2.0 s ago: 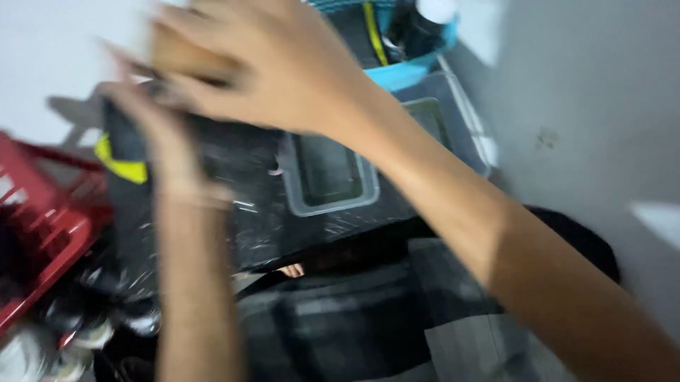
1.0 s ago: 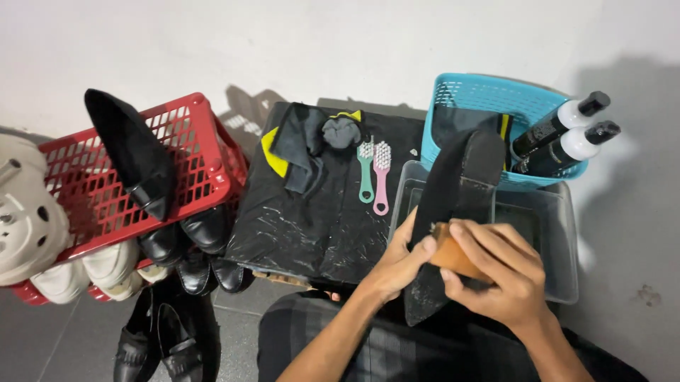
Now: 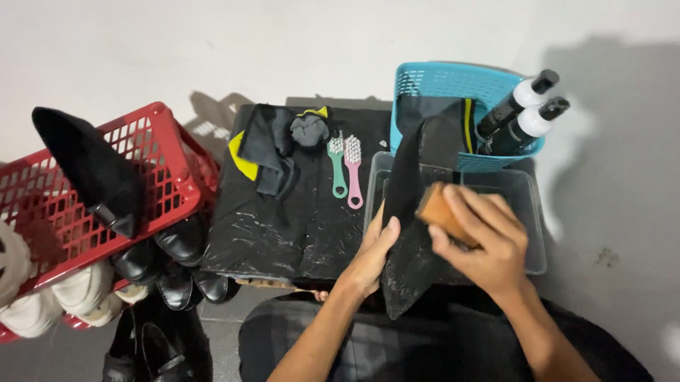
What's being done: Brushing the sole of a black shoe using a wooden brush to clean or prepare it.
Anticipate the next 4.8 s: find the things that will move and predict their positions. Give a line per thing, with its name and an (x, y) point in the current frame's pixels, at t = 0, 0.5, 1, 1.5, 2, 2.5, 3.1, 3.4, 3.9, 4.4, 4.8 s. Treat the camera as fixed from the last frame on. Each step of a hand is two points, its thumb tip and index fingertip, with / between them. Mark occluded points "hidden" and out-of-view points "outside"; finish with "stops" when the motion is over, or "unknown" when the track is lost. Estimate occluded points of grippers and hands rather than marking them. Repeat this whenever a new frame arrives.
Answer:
black pointed shoe: (420, 202) (411, 208) (413, 203) (405, 203) (406, 202) (405, 190) stops
wooden brush: (446, 214) (446, 220) (420, 248) (419, 249) (437, 225) (433, 221) (426, 189) (428, 199) (431, 198) (417, 227) (421, 222)
left hand: (406, 209)/(396, 186) (398, 203)/(394, 181) (389, 200)/(383, 196) (384, 195)/(378, 193) (388, 202)/(387, 190) (385, 201)/(389, 190) (388, 183)/(375, 180) (395, 197)/(370, 190) (399, 201)/(389, 177) (365, 193)/(402, 200) (366, 194)/(413, 198)
right hand: (432, 229)/(442, 198) (431, 232)/(438, 203) (410, 257)/(411, 228) (409, 257)/(410, 226) (423, 233)/(431, 202) (422, 232)/(430, 197) (411, 203)/(421, 167) (416, 212)/(424, 178) (417, 210)/(425, 179) (408, 238)/(412, 208) (410, 233)/(413, 206)

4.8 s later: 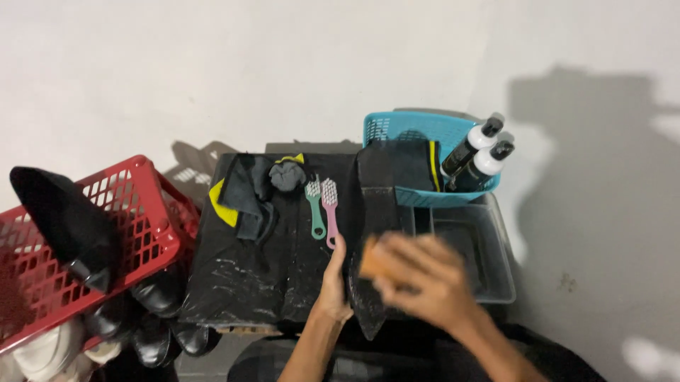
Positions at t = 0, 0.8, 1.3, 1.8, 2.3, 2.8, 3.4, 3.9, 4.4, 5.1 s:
black pointed shoe: (374, 231) (349, 222) (358, 221) (390, 257) (388, 267) (396, 263) (384, 256) (362, 232) (363, 228) (372, 231)
wooden brush: (389, 263) (350, 325) (356, 309) (436, 191) (417, 208) (454, 181) (392, 253) (381, 273) (388, 252) (362, 295)
left hand: (340, 237)/(384, 238) (331, 216)/(367, 222) (334, 225)/(364, 228) (374, 256)/(389, 263) (378, 279)/(378, 274) (376, 279)/(377, 274) (359, 237)/(399, 246) (336, 232)/(379, 230) (344, 226)/(371, 229) (342, 227)/(380, 239)
right hand: (380, 274)/(380, 249) (346, 332)/(338, 314) (352, 327)/(347, 307) (423, 197)/(431, 175) (417, 214)/(417, 194) (441, 191)/(448, 167) (390, 261)/(389, 237) (380, 287)/(375, 267) (379, 277)/(376, 254) (361, 297)/(357, 281)

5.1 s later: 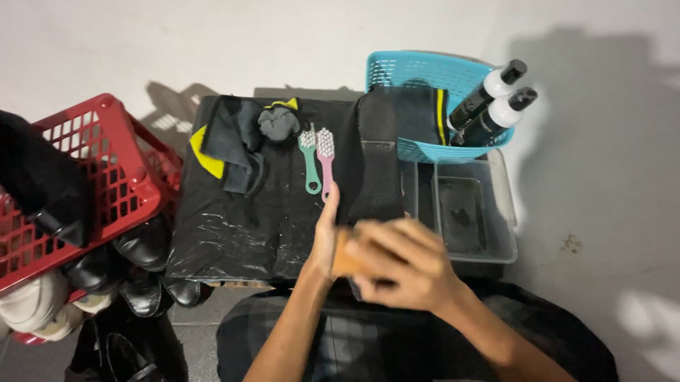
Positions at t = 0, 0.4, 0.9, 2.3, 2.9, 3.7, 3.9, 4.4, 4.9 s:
black pointed shoe: (372, 186) (373, 190) (371, 185) (357, 169) (374, 184) (403, 218) stops
wooden brush: (361, 255) (365, 242) (364, 252) (370, 246) (391, 224) (462, 129) (427, 156) (450, 136) (460, 148)
left hand: (339, 180)/(380, 195) (345, 184)/(380, 202) (341, 180)/(371, 188) (346, 210)/(349, 188) (366, 235)/(364, 202) (367, 251)/(369, 217) (369, 253)/(372, 219) (361, 251)/(368, 217) (354, 249)/(364, 215)
right hand: (359, 257)/(356, 240) (364, 251)/(359, 232) (359, 262)/(353, 241) (364, 257)/(361, 243) (385, 233)/(385, 209) (447, 134)/(460, 109) (422, 160)/(424, 134) (437, 145)/(445, 115) (452, 160)/(464, 130)

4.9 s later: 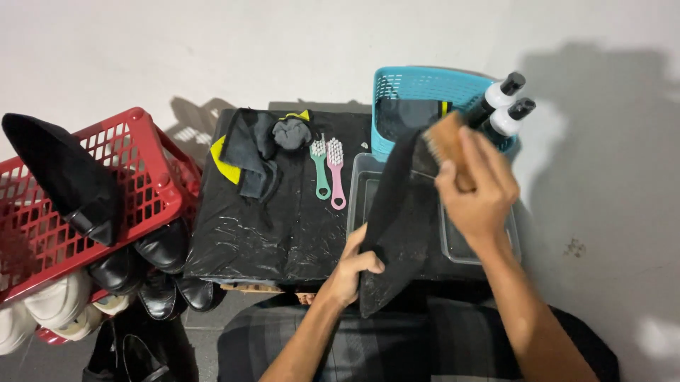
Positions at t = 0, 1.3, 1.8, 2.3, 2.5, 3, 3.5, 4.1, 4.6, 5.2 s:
black pointed shoe: (402, 221) (350, 187) (352, 195) (347, 193) (348, 188) (352, 186) (353, 185) (352, 192) (360, 189) (366, 189)
wooden brush: (453, 151) (349, 258) (346, 275) (342, 275) (370, 222) (378, 206) (372, 225) (391, 195) (394, 198) (375, 215)
left hand: (358, 248)/(368, 216) (312, 212)/(327, 216) (297, 228)/(312, 224) (309, 214)/(332, 207) (310, 212)/(334, 206) (320, 203)/(352, 202) (315, 204)/(347, 202) (321, 206)/(361, 200) (325, 203)/(366, 204) (325, 211)/(362, 209)
right hand: (447, 162)/(456, 134) (351, 272)/(348, 247) (351, 287)/(345, 266) (344, 285)/(339, 265) (364, 243)/(364, 221) (366, 234)/(366, 217) (364, 248)/(364, 225) (380, 217)/(384, 193) (384, 216)/(390, 191) (372, 233)/(376, 210)

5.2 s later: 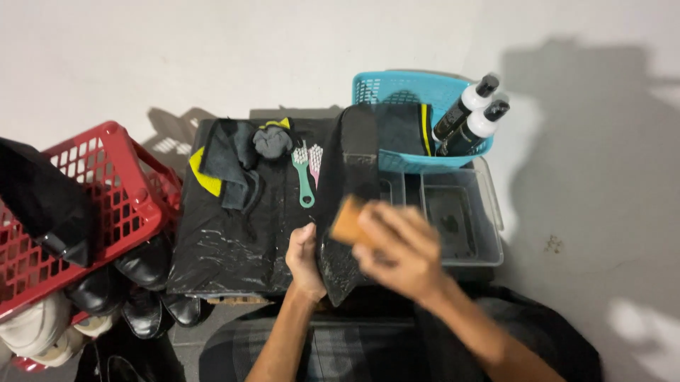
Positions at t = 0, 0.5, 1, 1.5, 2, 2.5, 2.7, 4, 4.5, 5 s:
wooden brush: (359, 226) (353, 234) (354, 232) (348, 236) (361, 219) (351, 234) (339, 256) (361, 221) (364, 217) (348, 239)
left hand: (310, 222)/(348, 217) (306, 217)/(337, 222) (306, 216)/(338, 220) (306, 219)/(336, 224) (307, 219)/(338, 218) (301, 223)/(325, 230) (303, 222)/(327, 231) (308, 219)/(338, 223) (302, 217)/(326, 231) (313, 221)/(342, 221)
right hand: (357, 244)/(360, 221) (351, 252)/(352, 229) (353, 246)/(352, 224) (349, 250)/(349, 227) (359, 236)/(361, 212) (349, 252)/(349, 231) (343, 266)/(337, 247) (359, 241)/(360, 217) (363, 235)/(366, 213) (352, 250)/(350, 231)

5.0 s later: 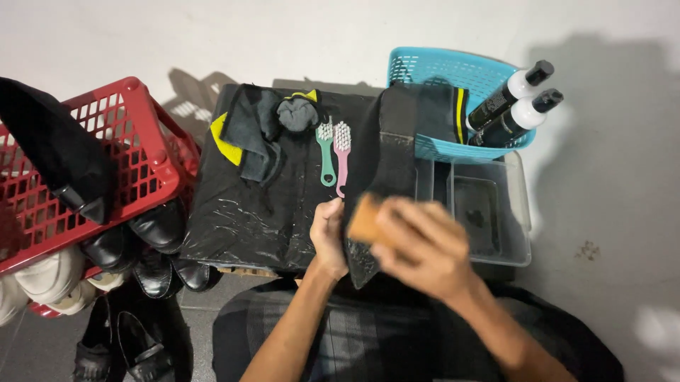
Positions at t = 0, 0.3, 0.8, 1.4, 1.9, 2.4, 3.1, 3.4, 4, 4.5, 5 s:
wooden brush: (377, 224) (419, 184) (421, 185) (418, 190) (407, 202) (391, 225) (403, 209) (421, 187) (393, 216) (402, 201) (408, 190)
left hand: (335, 201)/(366, 205) (341, 195)/(376, 196) (347, 197)/(381, 197) (340, 195)/(378, 199) (338, 197)/(374, 201) (339, 199)/(373, 202) (337, 194)/(380, 203) (339, 198)/(382, 200) (340, 201)/(377, 205) (341, 200)/(374, 207) (343, 193)/(383, 197)
right hand: (380, 237)/(381, 217) (408, 203)/(417, 178) (412, 199)/(422, 174) (407, 211)/(413, 183) (398, 223)/(403, 196) (387, 239)/(386, 214) (395, 221)/(399, 196) (411, 203)/(419, 175) (388, 235)/(393, 209) (398, 218)/(404, 192) (404, 207)/(410, 179)

